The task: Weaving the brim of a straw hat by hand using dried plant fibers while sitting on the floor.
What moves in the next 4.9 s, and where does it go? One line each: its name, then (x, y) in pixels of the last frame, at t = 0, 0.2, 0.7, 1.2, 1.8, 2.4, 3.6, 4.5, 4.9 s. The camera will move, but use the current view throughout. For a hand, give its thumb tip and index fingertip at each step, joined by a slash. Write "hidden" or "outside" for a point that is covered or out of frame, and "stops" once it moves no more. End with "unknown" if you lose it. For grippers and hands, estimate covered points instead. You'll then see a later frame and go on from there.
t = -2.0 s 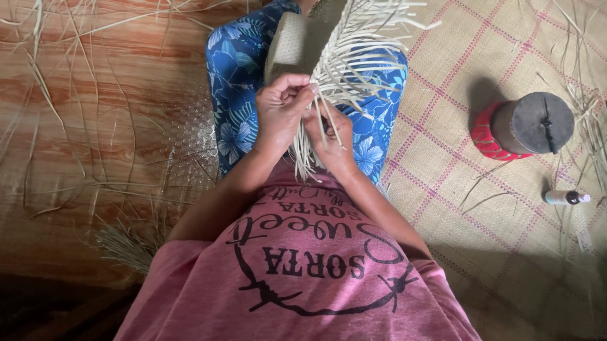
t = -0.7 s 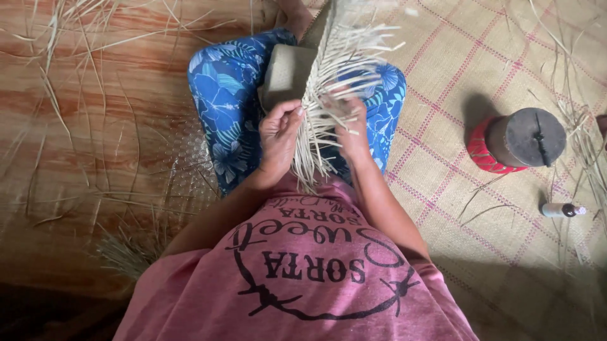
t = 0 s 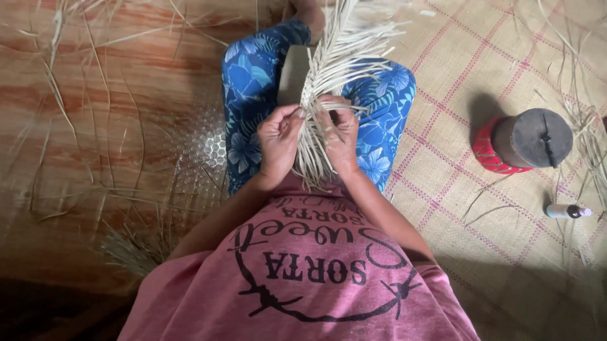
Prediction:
partly woven straw hat: (321, 78) (326, 77) (326, 78) (328, 81) (327, 75) (324, 76) (330, 72) (337, 68) (336, 70)
left hand: (305, 112)/(305, 106) (311, 114)/(311, 109) (310, 110)/(309, 101) (307, 117)/(311, 114) (310, 109)/(308, 96) (316, 110)/(312, 104) (314, 93)/(319, 97) (322, 111)/(319, 105) (320, 100)/(317, 93)
right hand: (315, 110)/(315, 107) (326, 103)/(324, 103) (327, 97)/(329, 99) (413, 97)/(413, 89) (324, 120)/(317, 114) (310, 122)/(316, 125) (326, 142)/(327, 150) (335, 90)/(339, 83) (338, 89)/(338, 91)

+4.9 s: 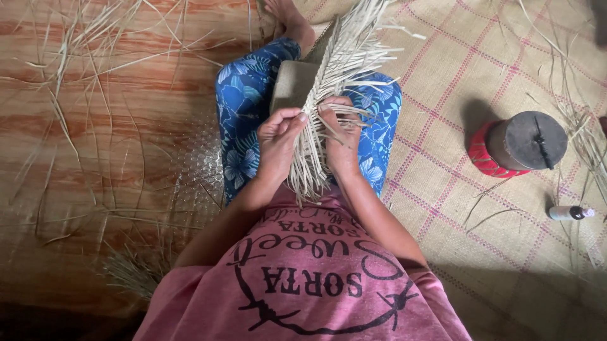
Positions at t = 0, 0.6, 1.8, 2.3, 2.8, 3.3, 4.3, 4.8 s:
right hand: (324, 105)/(324, 107) (318, 110)/(321, 106) (327, 159)/(324, 155) (307, 127)/(310, 126) (305, 131)/(307, 133) (298, 149)/(307, 146) (334, 135)/(332, 141) (310, 106)/(315, 104)

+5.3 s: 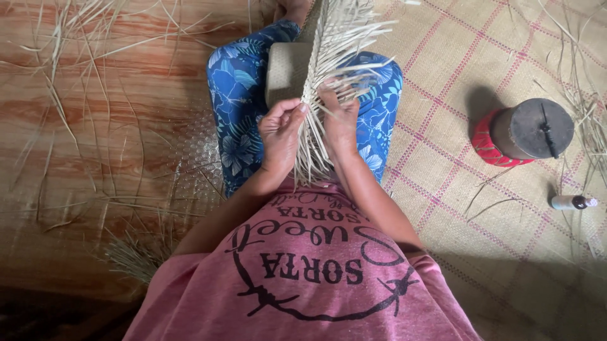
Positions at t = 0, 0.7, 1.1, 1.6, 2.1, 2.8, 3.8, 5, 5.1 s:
partly woven straw hat: (315, 74) (316, 75) (316, 77) (304, 80) (301, 81) (314, 78) (312, 79) (308, 83) (308, 83)
left hand: (306, 105)/(303, 98) (300, 100)/(301, 98) (305, 111)/(303, 108) (293, 108)/(292, 107) (291, 103)/(292, 104) (306, 116)/(305, 104) (305, 118)/(303, 109) (306, 115)/(303, 109) (306, 113)/(301, 108)
right hand: (318, 93)/(322, 88) (313, 101)/(317, 95) (318, 94)/(319, 91) (302, 89)/(305, 89) (300, 93)/(305, 88) (397, 125)/(387, 127) (321, 127)/(315, 128) (303, 133)/(308, 145) (300, 134)/(308, 146)

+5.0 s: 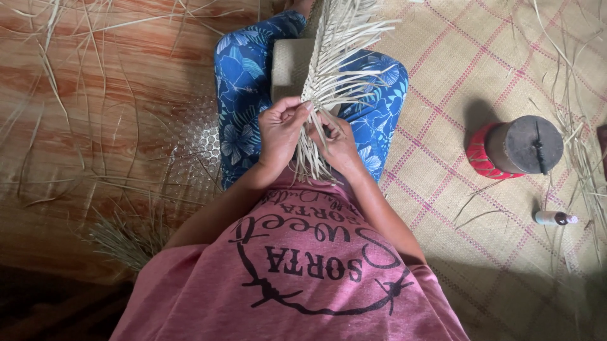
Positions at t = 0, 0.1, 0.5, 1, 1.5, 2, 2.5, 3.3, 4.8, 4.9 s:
left hand: (312, 106)/(309, 99) (312, 104)/(307, 98) (311, 104)/(307, 98) (302, 96)/(306, 104) (313, 100)/(310, 97) (304, 95)/(304, 93) (305, 96)/(304, 94) (301, 94)/(303, 95) (310, 89)/(308, 83) (302, 89)/(309, 85)
right hand: (309, 123)/(312, 137) (306, 124)/(312, 138) (307, 134)/(314, 143) (330, 126)/(321, 136) (314, 121)/(309, 135) (316, 121)/(310, 117) (301, 126)/(305, 133) (346, 100)/(340, 103) (349, 78)/(351, 82) (391, 74)/(393, 76)

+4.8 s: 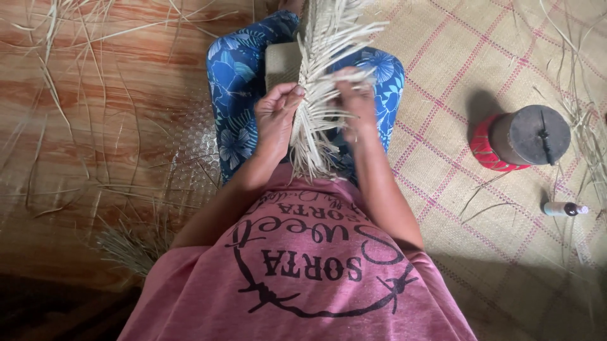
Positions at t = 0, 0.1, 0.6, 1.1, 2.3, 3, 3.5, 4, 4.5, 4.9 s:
partly woven straw hat: (312, 72) (312, 72) (311, 68) (299, 70) (304, 67) (315, 62) (302, 72) (306, 73) stops
left hand: (302, 87)/(301, 81) (294, 88)/(301, 83) (306, 100)/(305, 91) (290, 94)/(288, 89) (305, 91)/(301, 87) (308, 93)/(308, 88) (288, 105)/(288, 100) (295, 98)/(297, 95) (297, 94)/(301, 95) (301, 92)/(305, 93)
right hand: (341, 73)/(344, 77) (383, 67)/(386, 68) (312, 116)/(315, 116) (289, 118)/(295, 125) (299, 113)/(305, 127) (337, 94)/(335, 85) (297, 105)/(297, 101) (308, 89)/(311, 87) (319, 81)/(319, 81) (319, 75)/(320, 75)

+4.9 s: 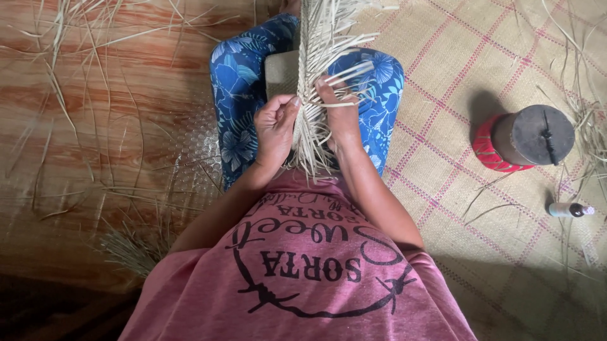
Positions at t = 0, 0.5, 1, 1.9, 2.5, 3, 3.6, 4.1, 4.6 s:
left hand: (299, 98)/(303, 100) (306, 108)/(302, 99) (309, 111)/(303, 103) (283, 93)/(293, 98) (297, 106)/(296, 100) (298, 103)/(294, 100) (291, 95)/(294, 95) (295, 104)/(296, 102) (300, 107)/(298, 103)
right hand: (317, 83)/(319, 82) (319, 86)/(320, 89) (313, 89)/(316, 85) (302, 118)/(308, 115) (314, 112)/(306, 111) (299, 122)/(302, 128) (293, 131)/(298, 140) (307, 94)/(309, 93) (307, 92)/(311, 88)

